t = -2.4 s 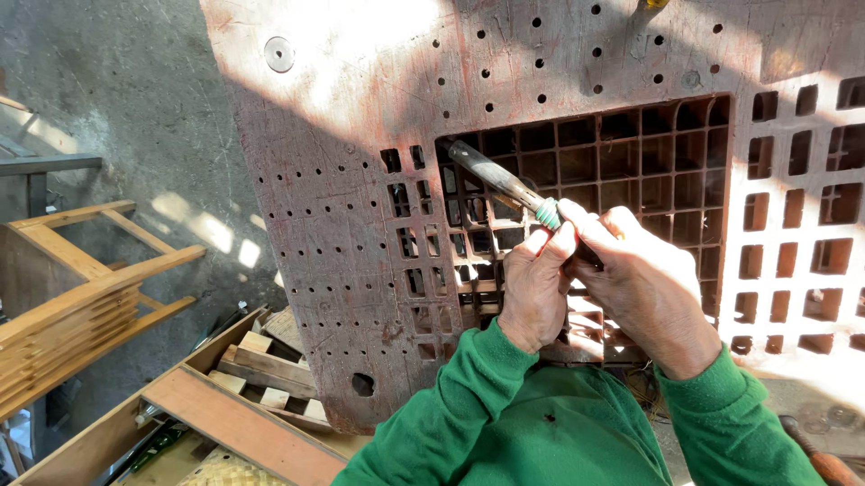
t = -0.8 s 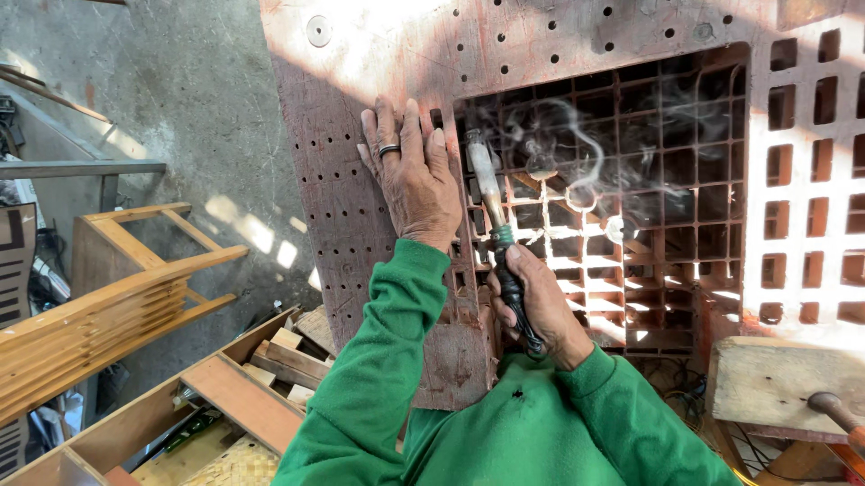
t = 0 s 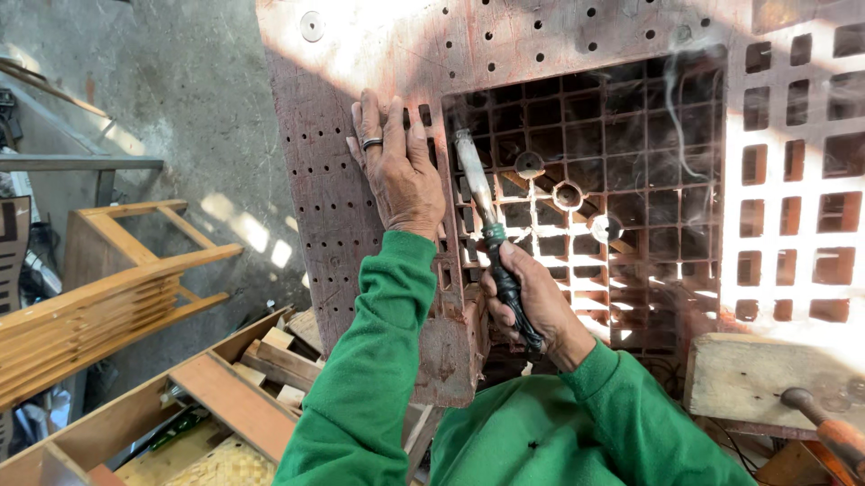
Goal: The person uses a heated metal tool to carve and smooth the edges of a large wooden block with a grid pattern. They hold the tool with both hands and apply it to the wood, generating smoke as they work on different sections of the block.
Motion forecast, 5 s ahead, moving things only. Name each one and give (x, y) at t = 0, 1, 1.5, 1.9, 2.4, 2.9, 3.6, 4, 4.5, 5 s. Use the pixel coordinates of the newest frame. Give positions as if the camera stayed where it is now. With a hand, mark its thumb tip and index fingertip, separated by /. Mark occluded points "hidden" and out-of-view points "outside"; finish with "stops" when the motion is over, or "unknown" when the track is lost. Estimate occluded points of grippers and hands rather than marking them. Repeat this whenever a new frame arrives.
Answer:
soldering iron with green and black handle: (492, 227) (522, 223) (517, 250) (495, 242) (489, 235) (476, 230) (489, 237) (480, 241) (493, 233) (490, 236)
left hand: (417, 121)/(399, 94) (409, 128)/(401, 105) (413, 103)/(397, 74) (416, 103)/(407, 75) (417, 100)/(409, 75) (412, 105)/(394, 65) (412, 99)/(388, 58) (413, 98)/(389, 58) (415, 103)/(392, 65) (405, 102)/(385, 65)
right hand: (508, 242)/(498, 269) (524, 268)/(538, 241) (513, 324)/(544, 273) (500, 303)/(518, 258) (490, 294)/(513, 250) (473, 284)/(504, 234) (487, 290)/(514, 242) (482, 301)/(509, 252) (498, 296)/(524, 241) (501, 294)/(522, 234)

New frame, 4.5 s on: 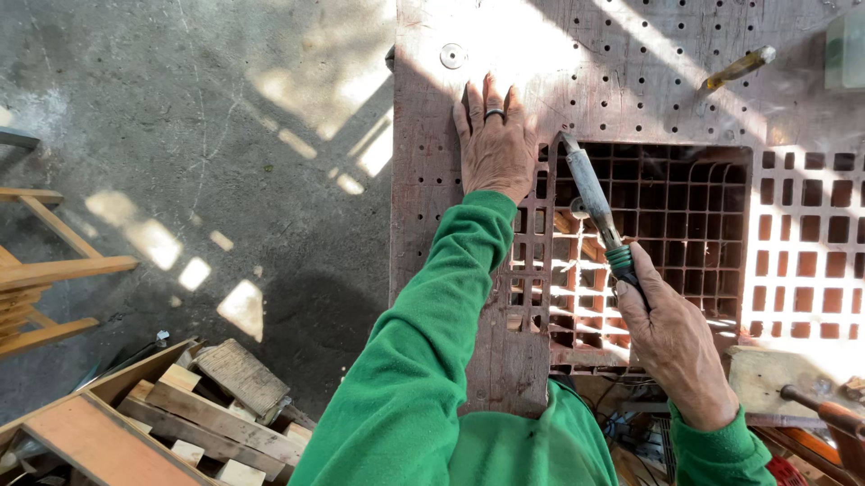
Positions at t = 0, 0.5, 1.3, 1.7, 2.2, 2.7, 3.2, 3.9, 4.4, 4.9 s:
soldering iron with green and black handle: (611, 239) (620, 239) (628, 243) (640, 242) (654, 234) (654, 230) (640, 238) (630, 240) (628, 237) (615, 236)
left hand: (531, 123)/(512, 88) (523, 121)/(506, 86) (525, 119)/(511, 85) (530, 121)/(514, 86) (490, 116)/(494, 87) (537, 147)/(512, 110) (535, 135)/(501, 96) (524, 129)/(496, 92) stops
right hand: (622, 292)/(636, 248) (637, 287)/(646, 240) (647, 292)/(652, 248) (665, 286)/(660, 242) (677, 279)/(677, 235) (673, 277)/(677, 223) (665, 283)/(657, 242) (663, 274)/(631, 268) (661, 269)/(630, 267) (640, 276)/(638, 296)

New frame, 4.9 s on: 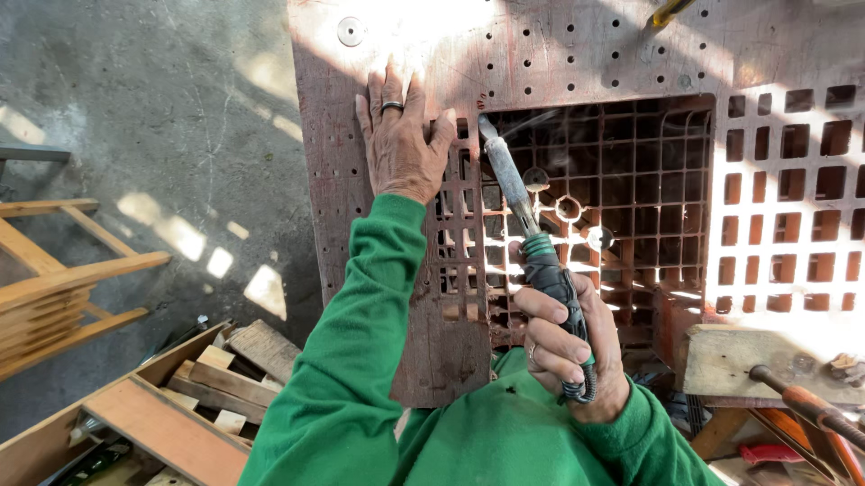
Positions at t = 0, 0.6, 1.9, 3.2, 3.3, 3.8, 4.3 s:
soldering iron with green and black handle: (534, 234) (518, 235) (538, 231) (540, 232) (541, 229) (554, 219) (554, 227)
left hand: (446, 113)/(413, 75) (444, 118)/(414, 83) (442, 122)/(416, 88) (445, 124)/(420, 93) stops
right hand: (562, 275)/(554, 299) (545, 273)/(494, 249) (556, 290)/(561, 242) (556, 274)/(551, 248) (552, 275)/(556, 240) (573, 265)/(582, 214) (581, 267)/(584, 215)

